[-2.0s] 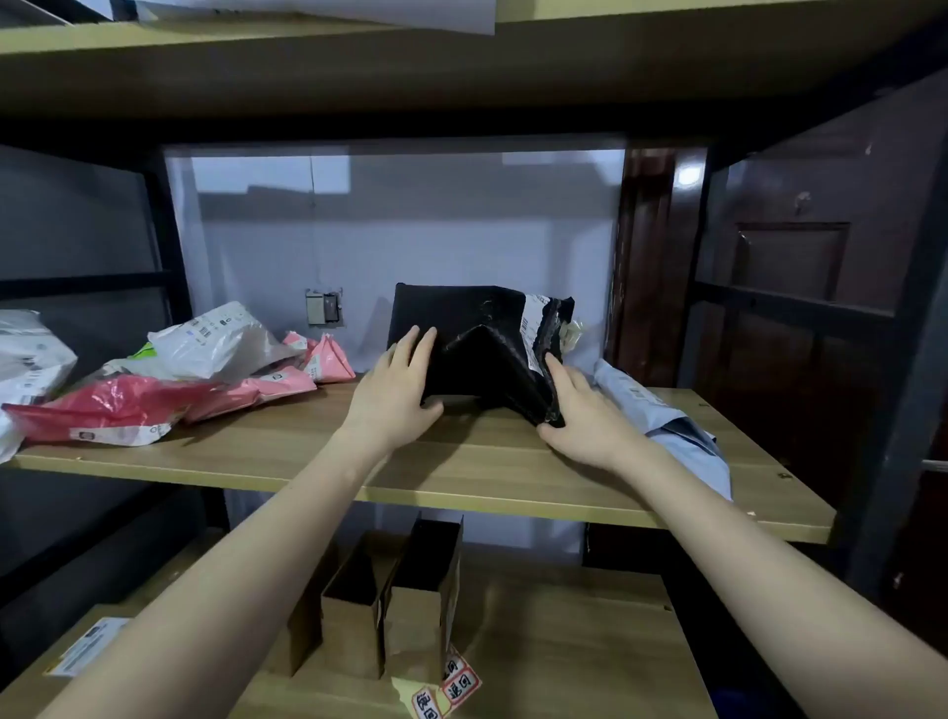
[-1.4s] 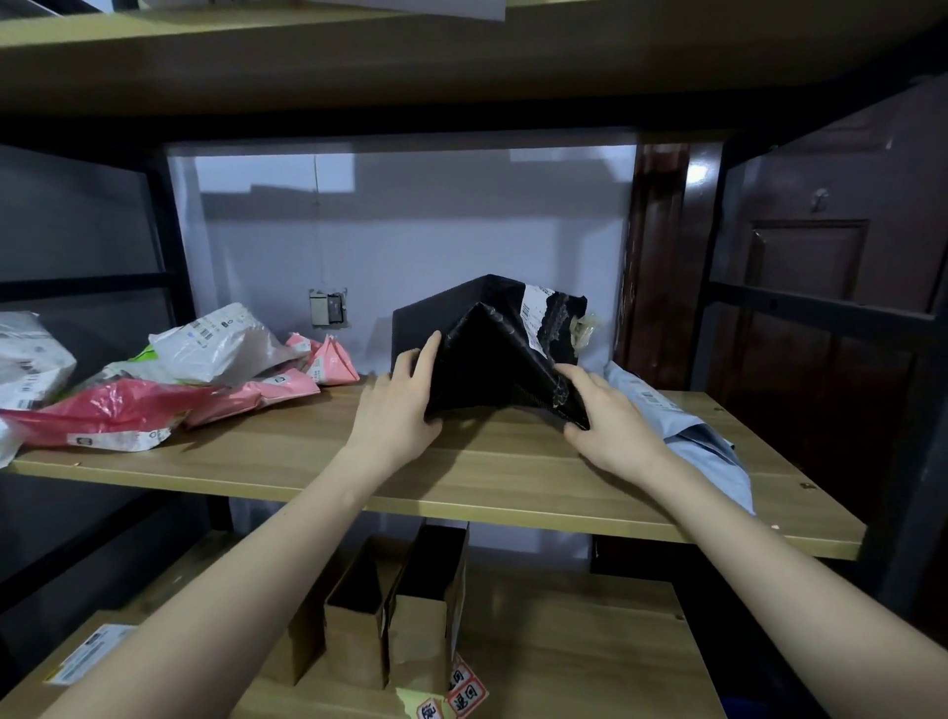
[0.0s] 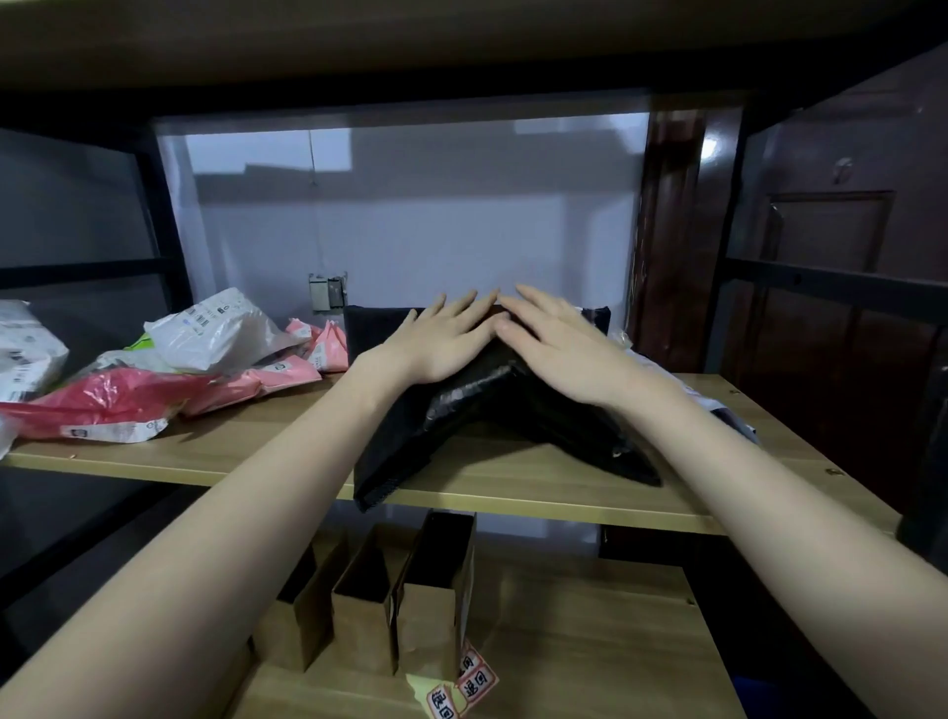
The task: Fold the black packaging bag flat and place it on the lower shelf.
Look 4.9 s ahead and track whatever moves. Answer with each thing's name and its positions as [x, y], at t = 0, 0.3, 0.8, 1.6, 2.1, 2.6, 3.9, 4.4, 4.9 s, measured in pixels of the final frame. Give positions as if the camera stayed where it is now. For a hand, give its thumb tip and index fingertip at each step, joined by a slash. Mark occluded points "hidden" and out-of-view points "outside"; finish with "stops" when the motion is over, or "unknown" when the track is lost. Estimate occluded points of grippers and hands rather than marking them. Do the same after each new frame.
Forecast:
black bubble mailer: [489, 378] [483, 409] [483, 428] [481, 432] [499, 433] [477, 435] [532, 365] [492, 531] outside
left hand: [506, 321]/[496, 292] [478, 376]/[466, 343] [476, 418]/[468, 396] [489, 423]/[472, 398] [502, 417]/[490, 408] [487, 477]/[502, 434] [387, 291]/[388, 299] [350, 520]/[378, 484] [425, 627]/[456, 593]
right hand: [496, 321]/[497, 289] [494, 383]/[500, 344] [493, 423]/[493, 402] [487, 427]/[493, 403] [517, 402]/[522, 404] [622, 377]/[609, 382] [660, 352]/[672, 382] [647, 546]/[643, 558] [690, 647]/[677, 637]

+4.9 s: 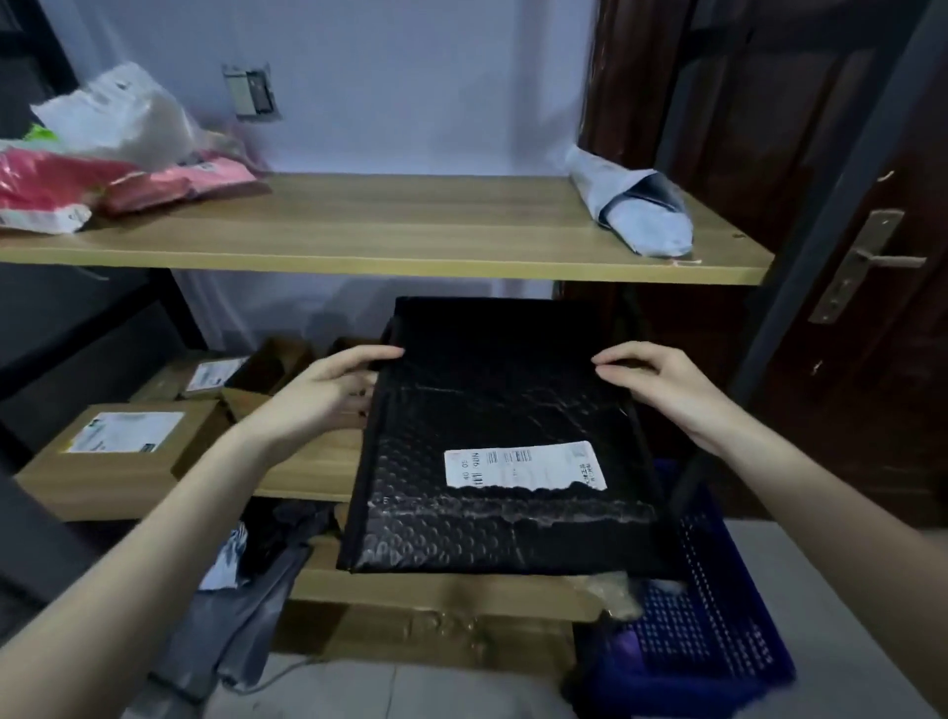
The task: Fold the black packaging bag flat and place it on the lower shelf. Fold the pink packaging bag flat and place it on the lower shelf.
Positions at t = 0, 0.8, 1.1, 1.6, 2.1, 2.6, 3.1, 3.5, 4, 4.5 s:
black bubble mailer: [504, 427] [537, 431] [537, 421] [536, 417] [535, 404] stops
small pink mailer bag: [225, 148] [225, 148] [225, 148] [225, 148] [225, 148] [225, 148] [225, 148] [225, 148] [225, 148] [219, 128]
left hand: [377, 373]/[402, 348] [506, 452]/[484, 417] [507, 444]/[483, 414] [513, 445]/[488, 413] [516, 418]/[505, 374] [483, 361]/[500, 295] [425, 180]/[427, 86] [268, 119]/[254, 47] [130, 52]/[124, 7] [148, 25]/[156, 7]
right hand: [592, 369]/[584, 366] [567, 450]/[577, 414] [565, 442]/[574, 411] [541, 442]/[557, 413] [531, 413]/[544, 373] [521, 339]/[512, 289] [485, 153]/[470, 109] [353, 93]/[339, 42] [248, 81]/[234, 52] [209, 121]/[197, 105]

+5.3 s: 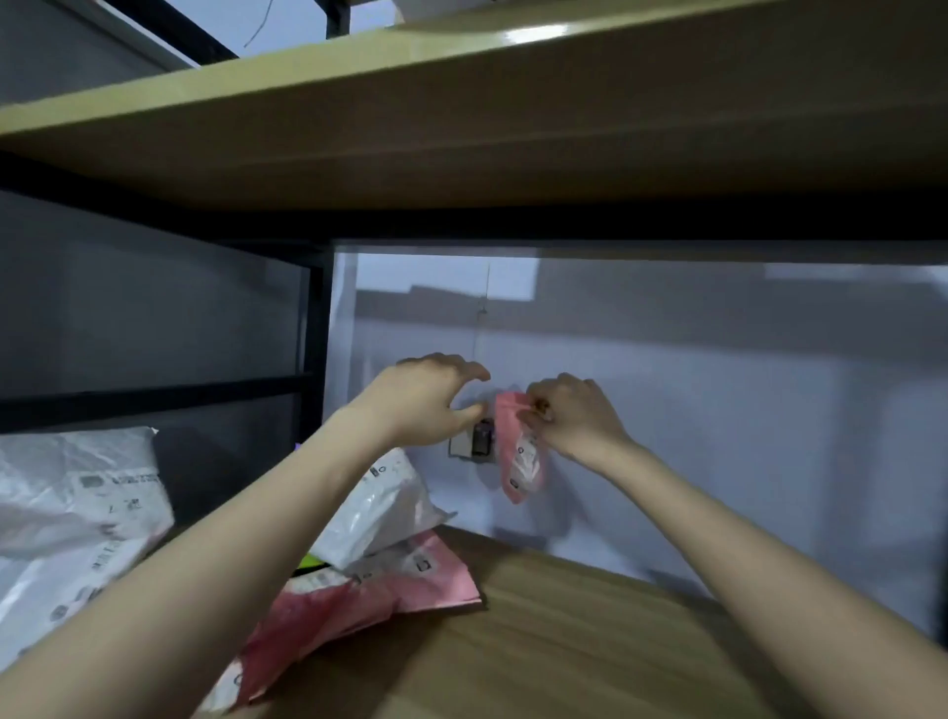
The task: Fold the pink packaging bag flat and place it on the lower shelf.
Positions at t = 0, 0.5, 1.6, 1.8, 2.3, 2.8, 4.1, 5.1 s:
small pink mailer bag: [518, 445] [768, 516] outside outside outside outside outside hidden
left hand: [489, 400]/[492, 364] [750, 588]/[661, 474] outside outside outside/[804, 700] outside outside unknown
right hand: [524, 405]/[529, 412] [798, 442]/[818, 460] outside outside outside outside outside unknown

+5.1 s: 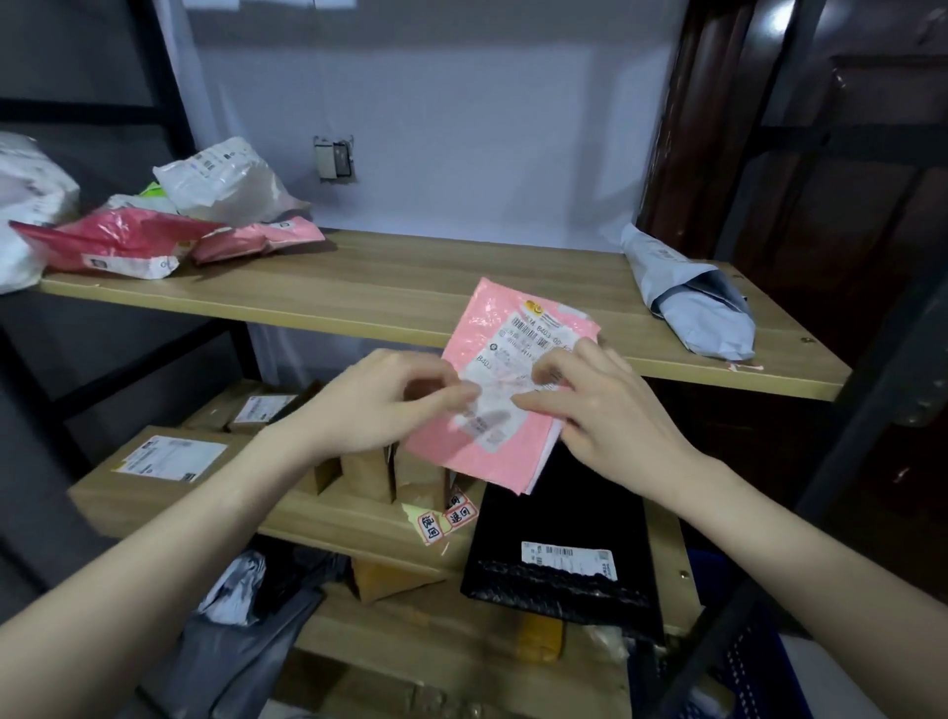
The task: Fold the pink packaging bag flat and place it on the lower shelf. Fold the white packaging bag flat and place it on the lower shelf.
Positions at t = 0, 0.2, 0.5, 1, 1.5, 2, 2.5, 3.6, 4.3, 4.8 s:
small pink mailer bag: [501, 385] [520, 427] [536, 472] [558, 506] [565, 507] [566, 506] [567, 486] stops
white bubble mailer: [225, 182] [225, 182] [225, 182] [225, 182] [225, 182] [225, 182] [225, 182] [225, 182] [235, 176] [328, 156]
left hand: [479, 393]/[463, 405] [463, 392]/[443, 396] [496, 464]/[497, 448] [534, 493]/[520, 476] [552, 528]/[538, 496] [551, 528]/[538, 481] [501, 491]/[500, 433] [201, 198]/[186, 145] [200, 169]/[210, 167] [251, 80]/[250, 83]
right hand: [573, 407]/[524, 404] [586, 442]/[541, 430] [605, 483]/[561, 461] [601, 522]/[596, 477] [579, 534]/[586, 494] [572, 541]/[576, 496] [545, 486]/[543, 432] [264, 192]/[250, 149] [285, 194]/[272, 165] [366, 168]/[374, 112]

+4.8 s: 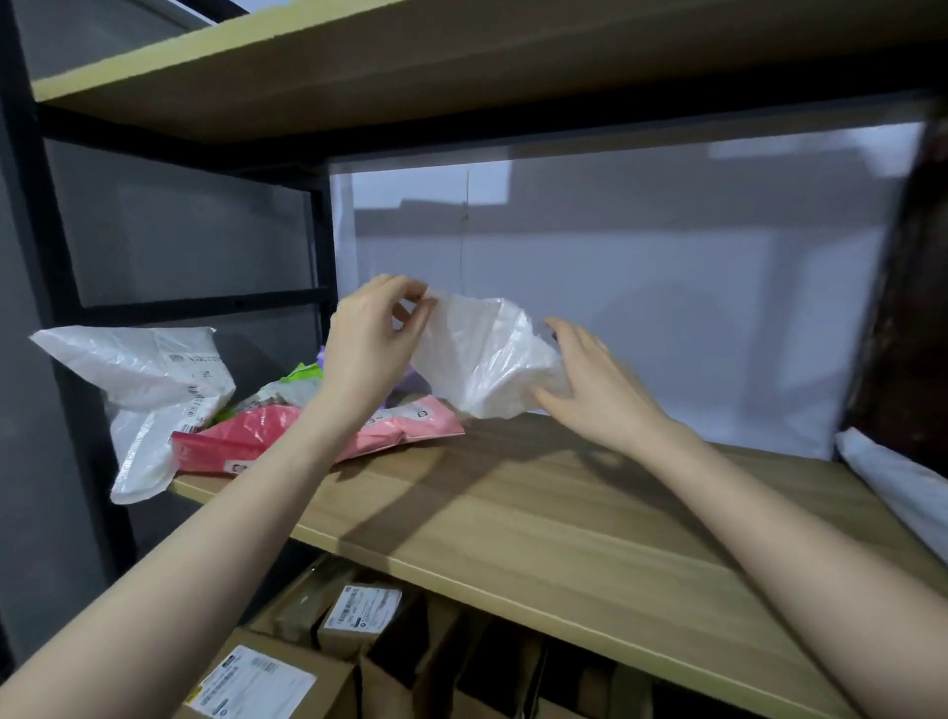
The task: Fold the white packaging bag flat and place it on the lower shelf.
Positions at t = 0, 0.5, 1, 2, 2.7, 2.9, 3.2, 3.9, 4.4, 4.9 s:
white bubble mailer: [481, 356] [634, 414] [698, 495] [680, 562] [686, 575] [684, 576] [686, 576] [691, 591] outside outside
left hand: [426, 299]/[423, 300] [528, 339]/[521, 359] [584, 396]/[575, 407] [683, 515]/[668, 475] [669, 533]/[673, 497] [677, 545]/[675, 505] [688, 554]/[678, 508] [662, 512]/[653, 506] [689, 615]/[651, 565] outside
right hand: [534, 381]/[544, 319] [767, 394]/[792, 381] [889, 424]/[910, 462] [700, 525]/[693, 477] [699, 556]/[678, 502] [697, 566]/[677, 509] [697, 567]/[677, 512] [727, 564]/[695, 522] outside/[775, 702] outside

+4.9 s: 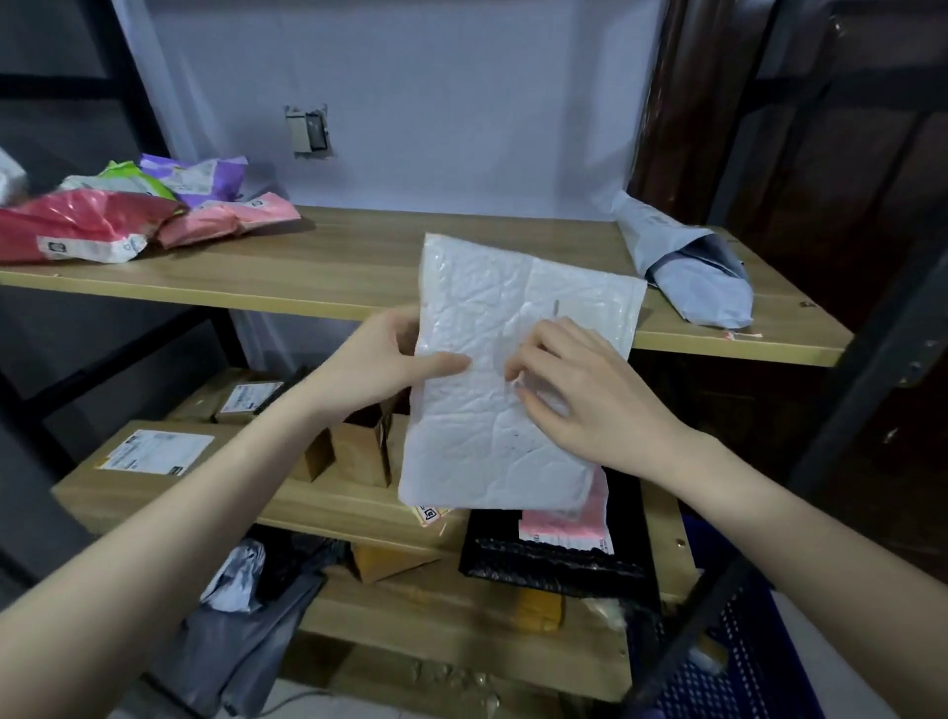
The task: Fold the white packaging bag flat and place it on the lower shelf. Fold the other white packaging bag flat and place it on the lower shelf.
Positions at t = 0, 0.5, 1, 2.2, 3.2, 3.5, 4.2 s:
white bubble mailer: [511, 374] [518, 454] [563, 481] [557, 495] stops
left hand: [470, 360]/[472, 327] [474, 444]/[480, 428] [533, 476]/[502, 415] [554, 495]/[544, 461] [479, 435]/[492, 368] [402, 362]/[422, 291] [129, 159]/[125, 99]
right hand: [526, 383]/[514, 376] [578, 455]/[589, 431] [616, 482]/[617, 447] [559, 496]/[567, 464] [513, 447]/[495, 386] [445, 392]/[412, 332] [219, 166]/[183, 98]

